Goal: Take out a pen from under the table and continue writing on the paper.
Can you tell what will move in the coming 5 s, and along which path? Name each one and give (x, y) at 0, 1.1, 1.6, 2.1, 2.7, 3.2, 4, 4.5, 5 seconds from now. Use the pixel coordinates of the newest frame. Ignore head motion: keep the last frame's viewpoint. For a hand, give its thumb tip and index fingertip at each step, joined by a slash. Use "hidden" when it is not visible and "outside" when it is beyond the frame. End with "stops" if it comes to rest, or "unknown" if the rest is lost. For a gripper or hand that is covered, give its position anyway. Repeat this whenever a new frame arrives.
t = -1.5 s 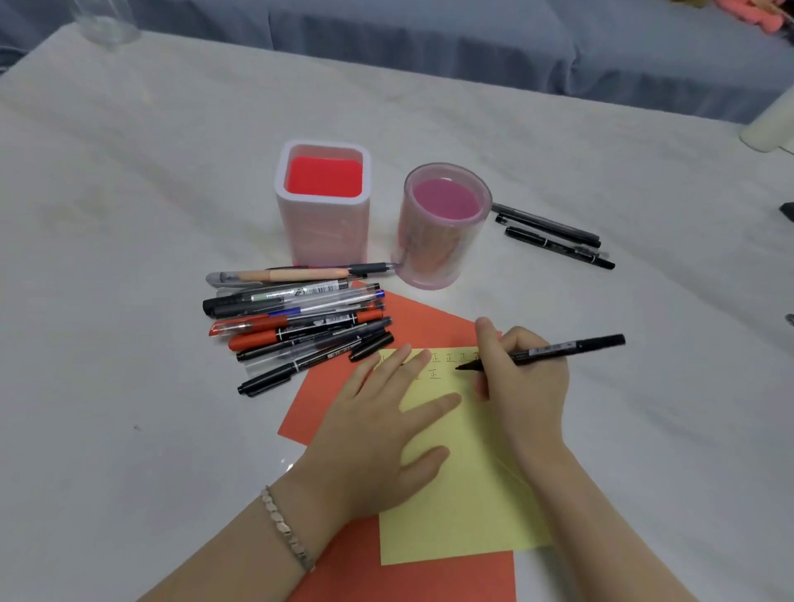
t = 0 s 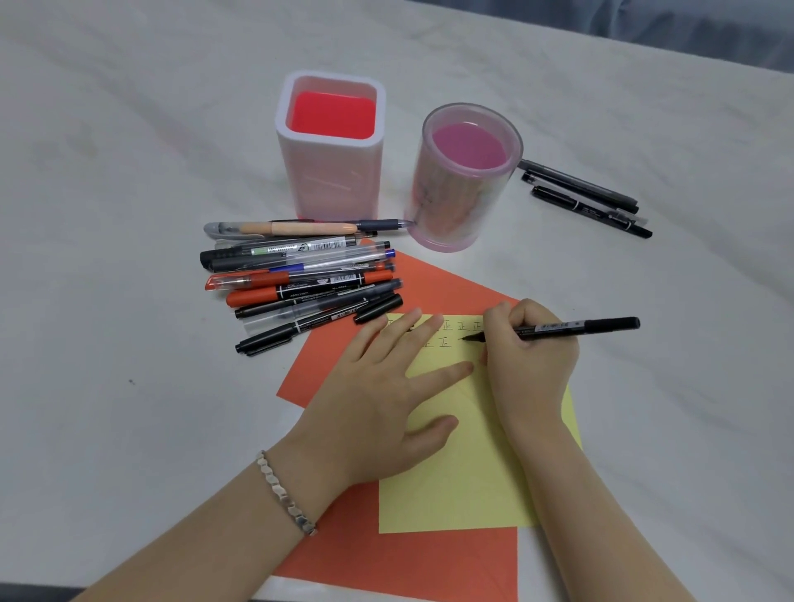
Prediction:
black twin-tip marker: (556, 330) (551, 331) (547, 332) (587, 337) (661, 356) (625, 370) (638, 363) (476, 272) (333, 242)
black marker cap: (378, 309) (378, 309) (378, 309) (378, 309) (393, 313) (443, 326) (537, 367) hidden hidden
black twin-tip marker: (592, 212) (592, 212) (592, 212) (592, 212) (592, 212) (592, 212) (592, 212) (592, 212) (571, 211)
left hand: (450, 412)/(463, 367) (450, 413)/(462, 366) (449, 411)/(464, 365) (450, 416)/(463, 370) (396, 318)/(383, 316) (464, 324)/(483, 315) (561, 366)/(570, 387) (445, 260)/(449, 266) (310, 248)/(316, 236)
right hand: (498, 307)/(509, 345) (494, 311)/(504, 344) (490, 312)/(503, 349) (527, 309)/(533, 348) (593, 314)/(608, 363) (671, 321)/(554, 336) (619, 303)/(658, 386) (534, 278)/(524, 253) (572, 210)/(579, 207)

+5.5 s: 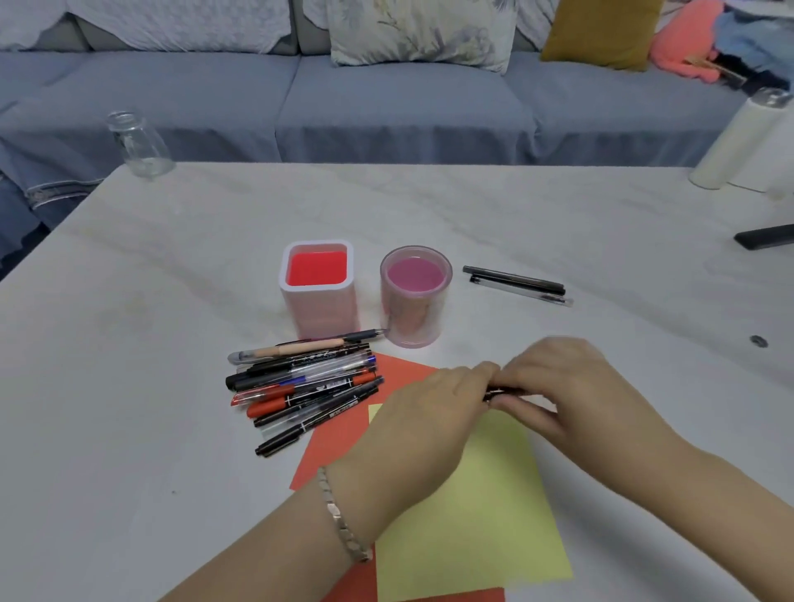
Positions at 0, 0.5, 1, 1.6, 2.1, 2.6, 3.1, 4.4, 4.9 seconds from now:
black twin-tip marker: (506, 392) (531, 401) (555, 407) (567, 413) (501, 392) (500, 403) (502, 403) (503, 403) (512, 402)
left hand: (487, 394)/(499, 366) (479, 423)/(474, 425) (382, 414)/(394, 409) (433, 466)/(430, 440) (423, 477)/(431, 439) stops
right hand: (489, 393)/(482, 386) (481, 364)/(500, 416) (527, 365)/(530, 404) (543, 381)/(511, 389) (454, 367)/(476, 408) (459, 388)/(476, 417) (463, 391)/(479, 415) (461, 396)/(479, 418) (472, 395)/(488, 417)

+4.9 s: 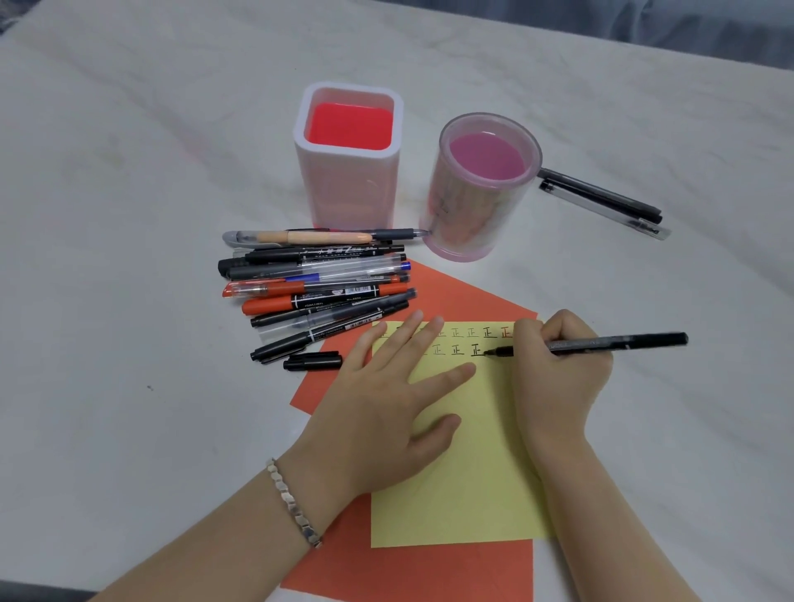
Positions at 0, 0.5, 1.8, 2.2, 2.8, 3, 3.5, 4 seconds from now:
black twin-tip marker: (586, 345) (638, 369) (610, 429) (623, 440) (697, 382) (571, 324) (333, 292) (342, 312)
black marker cap: (313, 361) (313, 361) (377, 377) (399, 385) hidden hidden hidden hidden
left hand: (452, 410)/(467, 367) (440, 385)/(453, 348) (390, 379)/(407, 370) (419, 385)/(446, 376) (615, 375)/(574, 401) (524, 316)/(531, 330) (310, 299)/(313, 280) (453, 288)/(465, 258)
right hand: (529, 329)/(552, 359) (558, 314)/(575, 358) (716, 396)/(496, 367) (714, 390)/(507, 386) (671, 321)/(641, 388) (554, 345)/(565, 327) (627, 222)/(625, 214) (620, 235)/(621, 252)

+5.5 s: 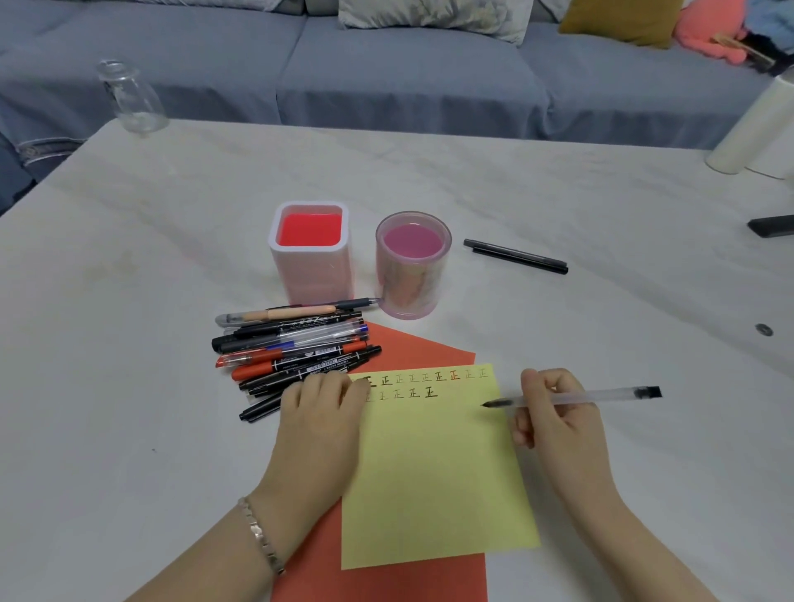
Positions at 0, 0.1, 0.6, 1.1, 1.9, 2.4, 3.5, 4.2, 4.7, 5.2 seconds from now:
clear gel pen with black end: (572, 398) (575, 398) (524, 365) (511, 373) (521, 374) (527, 382) (533, 413) (520, 416) (496, 420) (337, 417)
clear pen cap: hidden hidden (322, 407) (322, 407) (322, 407) (322, 407) hidden (374, 413) (372, 431) hidden
left hand: (335, 419)/(355, 394) (357, 415)/(378, 387) (441, 446)/(451, 410) (441, 442)/(454, 400) (439, 444)/(451, 407) (439, 445)/(450, 412) (308, 444)/(322, 421) (374, 422)/(380, 419) (388, 433)/(398, 436) (193, 450)/(191, 457)
right hand: (525, 366)/(527, 402) (528, 368)/(518, 388) (465, 337)/(482, 382) (464, 356)/(472, 387) (468, 353)/(476, 387) (479, 354)/(483, 398) (470, 386)/(481, 424) (527, 383)/(445, 396) (476, 382)/(424, 431) (259, 388)/(195, 466)

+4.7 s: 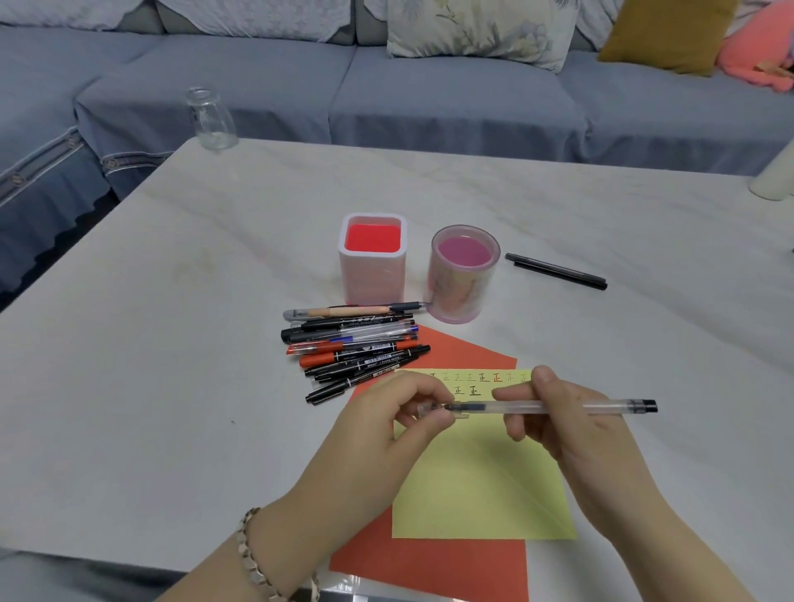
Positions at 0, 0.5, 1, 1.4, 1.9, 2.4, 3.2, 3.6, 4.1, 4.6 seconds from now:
clear gel pen with black end: (546, 407) (422, 386) (8, 403) outside outside hidden hidden hidden hidden hidden
black pen with gold lettering: (560, 274) (560, 274) (560, 274) (560, 274) (560, 274) (560, 274) (562, 274) (568, 283) (625, 350) (601, 366)
left hand: (451, 410)/(464, 410) (306, 403)/(309, 406) outside outside outside (321, 394)/(335, 393) (443, 344)/(457, 347) (474, 331)/(487, 311) (569, 375)/(569, 366) (558, 392)/(550, 377)
right hand: (533, 369)/(485, 409) (368, 354)/(324, 407) outside outside outside (403, 414)/(392, 426) (580, 279)/(585, 273) (592, 295)/(593, 302) (569, 333)/(586, 362) (541, 336)/(573, 375)

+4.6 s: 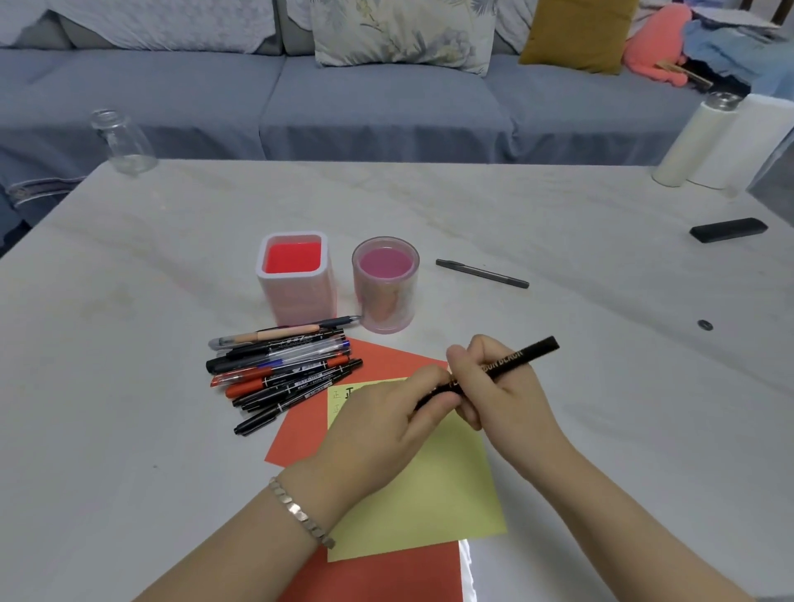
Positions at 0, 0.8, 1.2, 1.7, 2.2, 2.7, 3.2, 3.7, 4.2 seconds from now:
black pen with gold lettering: (494, 370) (498, 366) (455, 373) stops
left hand: (461, 398)/(460, 383) (416, 443)/(425, 418) stops
right hand: (448, 344)/(476, 380) (467, 343)/(469, 373) (446, 359)/(455, 395) (441, 361)/(452, 397) (448, 361)/(455, 396) (447, 366)/(455, 396) stops

